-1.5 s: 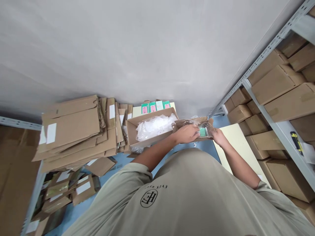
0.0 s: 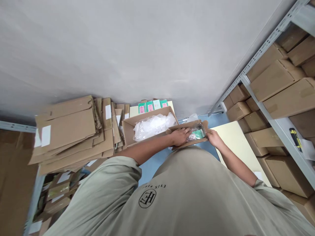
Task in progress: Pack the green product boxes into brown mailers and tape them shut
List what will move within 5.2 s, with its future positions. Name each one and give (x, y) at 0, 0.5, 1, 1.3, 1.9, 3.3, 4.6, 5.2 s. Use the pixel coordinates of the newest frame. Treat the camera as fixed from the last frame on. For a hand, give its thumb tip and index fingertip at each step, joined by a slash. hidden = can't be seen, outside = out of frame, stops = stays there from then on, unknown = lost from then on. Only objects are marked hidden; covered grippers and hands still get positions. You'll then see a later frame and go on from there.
small brown cardboard mailer box: (191, 132) (189, 130) (193, 129) (193, 127) (191, 128) (210, 134) (239, 159) (237, 161)
clear plastic cushioning: (190, 132) (193, 132) (195, 130) (189, 128) (191, 128) (204, 131) (237, 156) (236, 160)
green and pink product box: (196, 134) (197, 134) (199, 133) (197, 131) (196, 132) (211, 140) (240, 165) (237, 166)
left hand: (188, 140)/(192, 132) (196, 137)/(203, 132) (194, 142)/(200, 137) (184, 146)/(185, 129) (183, 149)/(186, 140) (193, 130)/(192, 122) (233, 150)/(237, 147) (232, 159)/(231, 155)
right hand: (206, 133)/(207, 136) (205, 132)/(206, 135) (206, 132)/(208, 134) (209, 130)/(210, 132) (209, 131)/(211, 135) (224, 149)/(223, 148) unknown

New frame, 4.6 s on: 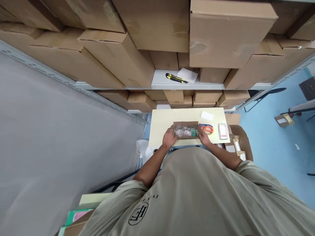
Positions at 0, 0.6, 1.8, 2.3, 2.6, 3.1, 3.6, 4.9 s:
blue and orange tape dispenser: (207, 128) (207, 128) hidden (195, 125) (190, 128) (188, 129) (187, 129) (185, 131)
left hand: (175, 134)/(175, 126) (183, 138)/(182, 134) (181, 139)/(183, 130) (182, 139)/(184, 130) (180, 138)/(182, 131) (179, 126)/(178, 129) (178, 127)/(176, 129) (176, 130)/(175, 132)

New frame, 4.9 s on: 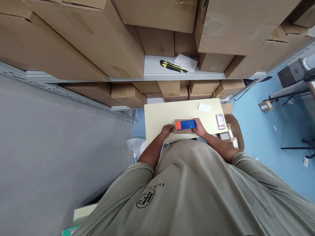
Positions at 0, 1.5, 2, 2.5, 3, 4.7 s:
blue and orange tape dispenser: (186, 125) (190, 124) (212, 120) (212, 122) (210, 124) (209, 124)
left hand: (175, 125)/(174, 126) (177, 133)/(181, 119) (177, 133)/(179, 119) (176, 134)/(179, 118) (197, 135)/(201, 120) (191, 136)/(193, 120)
right hand: (194, 128)/(191, 121) (199, 126)/(194, 120) (220, 123)/(216, 116) (219, 123)/(215, 117) (217, 124)/(211, 117) (210, 126)/(212, 123)

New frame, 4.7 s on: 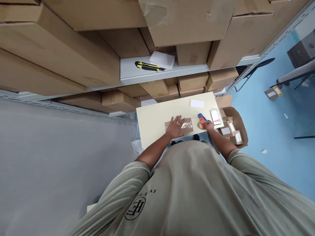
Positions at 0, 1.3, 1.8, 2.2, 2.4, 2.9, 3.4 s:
left hand: (184, 135)/(184, 119) (181, 133)/(182, 118) (181, 134)/(181, 119) (181, 134)/(181, 119) (181, 134)/(181, 119) (172, 138)/(169, 122) (171, 123)/(164, 116)
right hand: (204, 122)/(207, 119) (183, 125)/(185, 121) (212, 121)/(215, 116) (209, 122)/(212, 117) (210, 121)/(213, 117) (189, 134)/(189, 119) (187, 127)/(188, 121)

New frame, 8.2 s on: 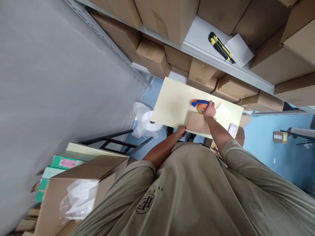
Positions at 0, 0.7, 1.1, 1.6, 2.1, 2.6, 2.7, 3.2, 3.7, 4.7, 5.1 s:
small brown cardboard mailer box: (198, 123) (199, 123) (196, 122) (191, 116) (187, 106) (191, 111) (193, 112) (194, 113) (188, 115) stops
blue and orange tape dispenser: (200, 106) (202, 107) (215, 109) (220, 118) (215, 129) (207, 129) (207, 130) (213, 129) (212, 130) (207, 134) (206, 132)
left hand: (188, 128)/(186, 128) (190, 130)/(199, 115) (186, 129)/(193, 115) (181, 124)/(186, 109) (184, 117)/(177, 103) (193, 120)/(182, 111) (194, 121)/(185, 110) (192, 121)/(199, 122) (182, 123)/(195, 112) (194, 127)/(197, 109) (195, 127)/(198, 108)
right hand: (207, 107)/(207, 103) (208, 107)/(208, 104) (221, 111)/(220, 107) (225, 122)/(225, 118) (217, 134)/(218, 128) (210, 134)/(211, 129) (210, 134)/(212, 129) (215, 135)/(216, 130) (215, 135)/(216, 130) (212, 137)/(210, 130) (209, 136)/(207, 130)

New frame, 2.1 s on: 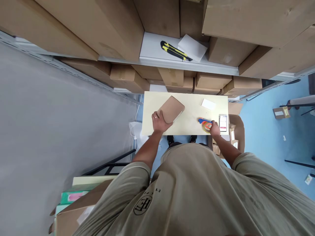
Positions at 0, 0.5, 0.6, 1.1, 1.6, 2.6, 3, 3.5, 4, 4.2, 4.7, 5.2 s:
small brown cardboard mailer box: (171, 110) (176, 114) (178, 115) (178, 115) (174, 119) (176, 120) stops
blue and orange tape dispenser: (206, 124) (198, 127) (199, 127) (203, 125) (203, 126) (199, 131) (198, 129) (203, 127) (208, 126) stops
left hand: (172, 122)/(161, 110) (180, 122)/(167, 117) (181, 123)/(170, 115) (178, 124)/(187, 122) (171, 128)/(181, 114) (184, 128)/(181, 110) (186, 128)/(182, 110) (186, 128)/(181, 110) (180, 131)/(176, 113) (180, 131)/(177, 113) (180, 131)/(177, 113) (176, 134)/(169, 116)
right hand: (209, 128)/(209, 122) (202, 131)/(202, 125) (203, 130)/(203, 125) (208, 130)/(207, 124) (208, 129)/(207, 124) (205, 133)/(202, 126) (202, 132)/(199, 127) unknown

